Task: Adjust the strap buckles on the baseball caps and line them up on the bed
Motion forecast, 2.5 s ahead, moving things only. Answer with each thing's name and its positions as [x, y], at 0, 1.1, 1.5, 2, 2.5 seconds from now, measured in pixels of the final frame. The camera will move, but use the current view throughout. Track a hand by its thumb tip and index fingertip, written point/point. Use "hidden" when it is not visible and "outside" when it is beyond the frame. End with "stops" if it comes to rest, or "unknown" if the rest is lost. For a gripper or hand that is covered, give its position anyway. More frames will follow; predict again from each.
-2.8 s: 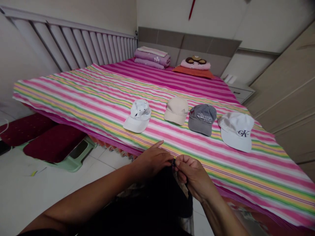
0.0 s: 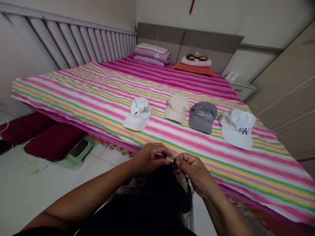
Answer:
black baseball cap: [169, 189] [169, 189] [166, 185] [167, 183] [172, 182]
left hand: [170, 163]/[172, 156] [169, 159]/[170, 153] [161, 155]/[161, 149] [173, 155]/[169, 158] [174, 151]/[172, 155]
right hand: [174, 160]/[176, 164] [171, 163]/[169, 159] [172, 165]/[172, 166] [178, 156]/[173, 161] [191, 159]/[187, 166]

